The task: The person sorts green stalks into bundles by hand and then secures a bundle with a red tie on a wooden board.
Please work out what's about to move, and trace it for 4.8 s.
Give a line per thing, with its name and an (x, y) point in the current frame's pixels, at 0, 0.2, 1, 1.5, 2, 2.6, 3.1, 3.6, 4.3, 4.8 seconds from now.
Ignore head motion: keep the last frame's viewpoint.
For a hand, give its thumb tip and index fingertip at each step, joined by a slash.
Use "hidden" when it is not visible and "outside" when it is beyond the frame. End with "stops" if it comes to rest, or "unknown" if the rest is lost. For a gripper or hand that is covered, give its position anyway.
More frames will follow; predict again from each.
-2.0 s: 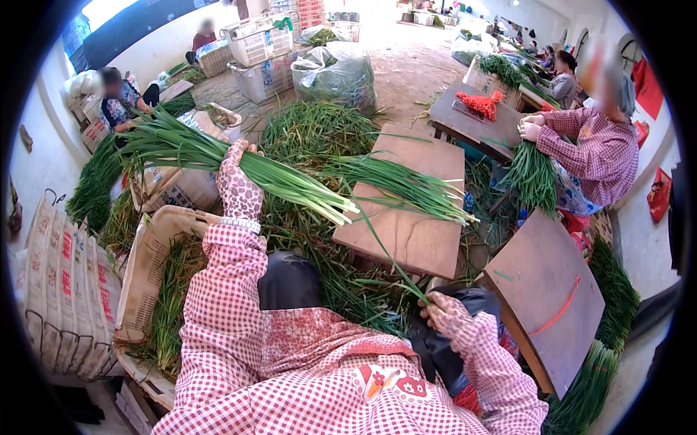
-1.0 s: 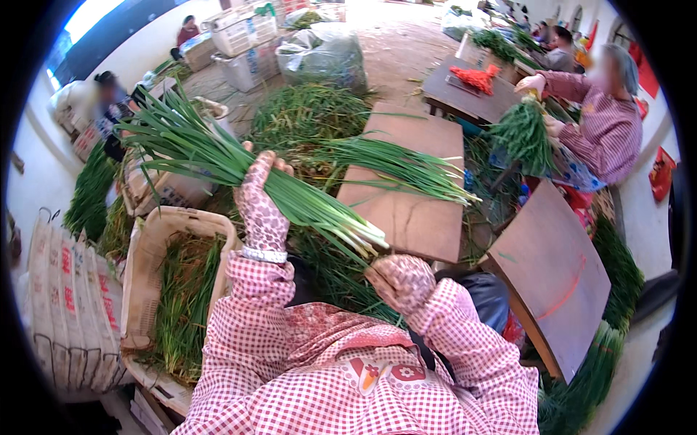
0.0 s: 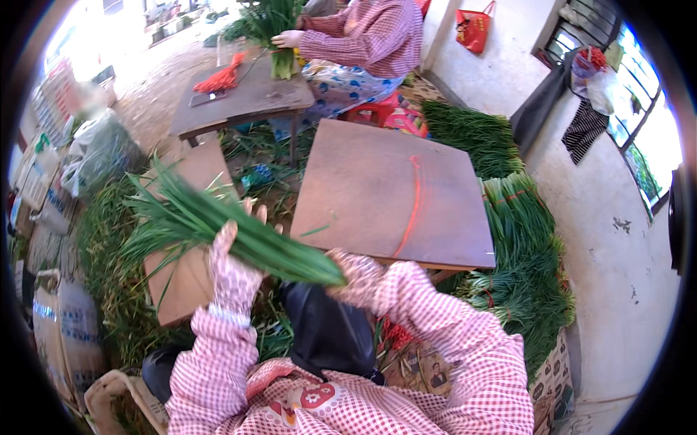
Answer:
large bundle of green stalks: (231, 228) (332, 146) (376, 193) (378, 195) (379, 197) (387, 186) stops
loose pile of green stalks: (181, 227) (181, 227) (181, 227) (181, 227) (181, 227) (181, 227) (181, 227) (174, 240) (172, 234) (178, 232)
small bunch of green stalks: hidden hidden hidden hidden hidden hidden hidden hidden (209, 143) (139, 302)
left hand: (223, 222)/(229, 198) (233, 132)/(245, 127) (264, 281)/(256, 269) (334, 186)/(329, 180) (340, 191)/(335, 188) (260, 350)/(260, 336) (244, 262)/(244, 246) (234, 238)/(226, 223) (246, 249)/(234, 228) (168, 284)/(170, 275)
right hand: (328, 288)/(322, 257) (425, 196)/(416, 165) (430, 238)/(443, 210) (433, 242)/(445, 213) (434, 241)/(445, 212) (433, 224)/(439, 193) (230, 196)/(219, 174) (229, 210)/(231, 200) (236, 165)/(239, 165) (242, 223)/(236, 210)

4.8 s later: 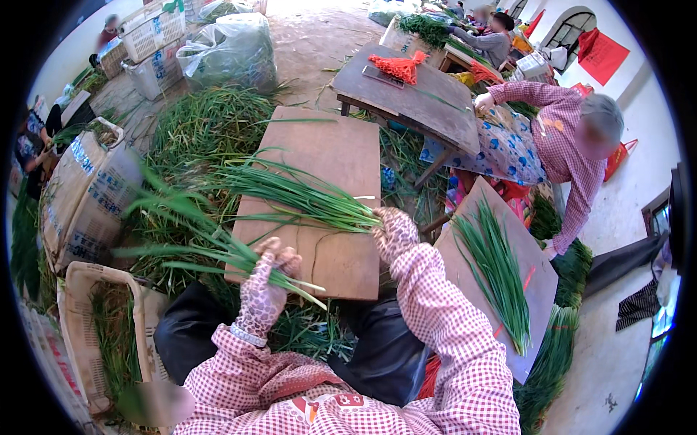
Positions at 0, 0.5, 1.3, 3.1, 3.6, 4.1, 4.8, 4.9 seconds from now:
loose pile of green stalks: (305, 198) (301, 216) (301, 216) (301, 216) (301, 216) (301, 216) (295, 211) (291, 205)
small bunch of green stalks: (223, 248) (205, 244) (207, 291) (251, 269) (236, 277) (184, 248) (183, 266) (216, 257)
left hand: (274, 252)/(279, 243) (266, 252)/(263, 240) (257, 293)/(258, 279) (271, 295)/(278, 293) (269, 296)/(273, 293) (218, 260)/(225, 255) (234, 276)/(239, 266) (282, 279)/(296, 270)
right hand: (374, 231)/(375, 215) (360, 234)/(362, 222) (388, 241)/(393, 239) (309, 287)/(314, 275) (288, 294)/(288, 292) (329, 335)/(332, 327) (360, 266)/(364, 255) (365, 261)/(368, 250)

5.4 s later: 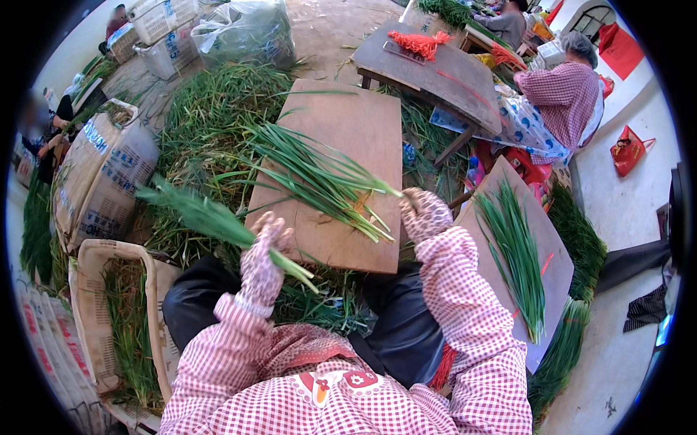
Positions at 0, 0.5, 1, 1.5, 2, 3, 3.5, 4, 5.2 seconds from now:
small bunch of green stalks: (229, 226) (217, 259) (226, 263) (280, 280) (207, 252) (221, 255) (232, 252) (278, 279) (244, 279)
left hand: (267, 228)/(266, 215) (269, 258)/(270, 244) (302, 282)/(308, 268) (298, 288)/(309, 281) (262, 267)/(266, 254) (271, 260)/(271, 249) (285, 271)/(289, 261) (314, 297)/(321, 290) (287, 302)/(290, 292)
right hand: (407, 202)/(409, 190) (440, 155)/(442, 149) (387, 237)/(389, 223) (329, 354)/(323, 341) (387, 227)/(391, 217) (521, 33)/(522, 34) (402, 205)/(404, 204) (324, 306)/(324, 305) (304, 280)/(311, 271)

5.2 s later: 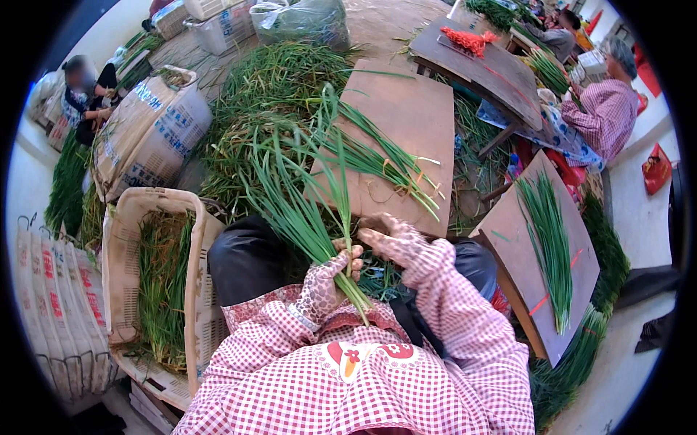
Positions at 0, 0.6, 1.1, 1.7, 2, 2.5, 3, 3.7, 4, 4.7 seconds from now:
small bunch of green stalks: (305, 226) (334, 213) (273, 190) (302, 192) (268, 180) (334, 212) (336, 231) (266, 186) (302, 195) (271, 186)
left hand: (345, 253)/(348, 244) (354, 237)/(358, 244) (301, 199)/(305, 202) (323, 222)/(329, 219) (295, 203)/(305, 203) (346, 250)/(355, 250) (367, 281)/(366, 268) (318, 221)/(322, 211) (334, 220)/(339, 215) (339, 217)/(337, 206)
right hand: (364, 233)/(369, 229) (362, 259)/(368, 250) (354, 242)/(360, 238) (349, 244)/(342, 249) (377, 277)/(386, 270) (355, 275)/(352, 243) (361, 278)/(365, 251) (377, 263)/(378, 252) (421, 191)/(426, 187) (469, 152)/(474, 150)

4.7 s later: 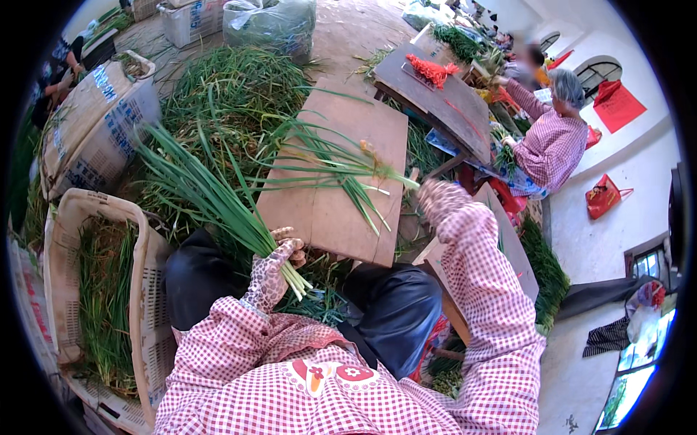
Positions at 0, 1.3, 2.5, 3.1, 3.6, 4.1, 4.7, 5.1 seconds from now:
small bunch of green stalks: (223, 207) (261, 257) (145, 222) (256, 214) (267, 253) (246, 253) (224, 265) (231, 262)
left hand: (292, 244)/(290, 232) (303, 275)/(305, 268) (177, 217)/(182, 176) (288, 253)/(291, 236) (312, 289)/(311, 282) (298, 302)/(293, 291) (259, 288)/(260, 276) (274, 292)/(274, 285)
right hand: (426, 186)/(431, 183) (322, 284)/(317, 286) (352, 263)/(350, 253) (391, 186)/(397, 186) (323, 296)/(314, 284) (297, 255)/(304, 223) (369, 236)/(364, 229) (287, 268)/(288, 271)

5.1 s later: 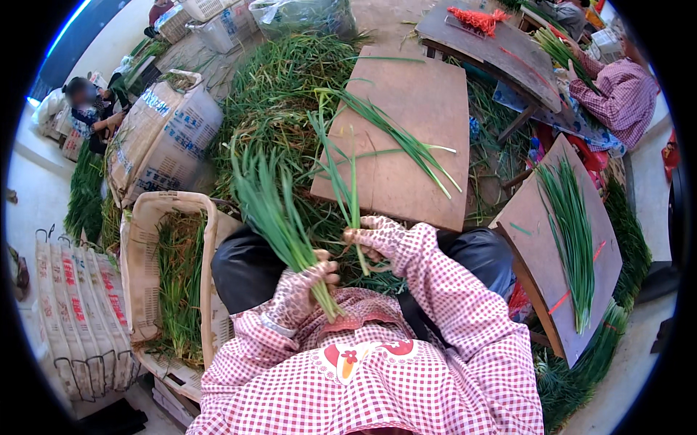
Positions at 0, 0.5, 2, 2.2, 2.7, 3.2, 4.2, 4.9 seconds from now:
small bunch of green stalks: (285, 234) (302, 203) (281, 199) (310, 202) (241, 171) (235, 178) (365, 157) (369, 179)
left hand: (328, 261)/(330, 254) (325, 227)/(330, 224) (324, 216)/(326, 207) (362, 220)/(364, 211) (290, 182)/(285, 165) (259, 187)/(252, 168) (404, 181)/(407, 163) (419, 215)/(432, 209)
right hand: (343, 236)/(346, 239) (357, 289)/(361, 287) (426, 199)/(431, 200) (395, 239)/(396, 237) (401, 288)/(402, 274) (413, 147)/(428, 127) (427, 194)/(422, 180) (422, 242)/(425, 240)

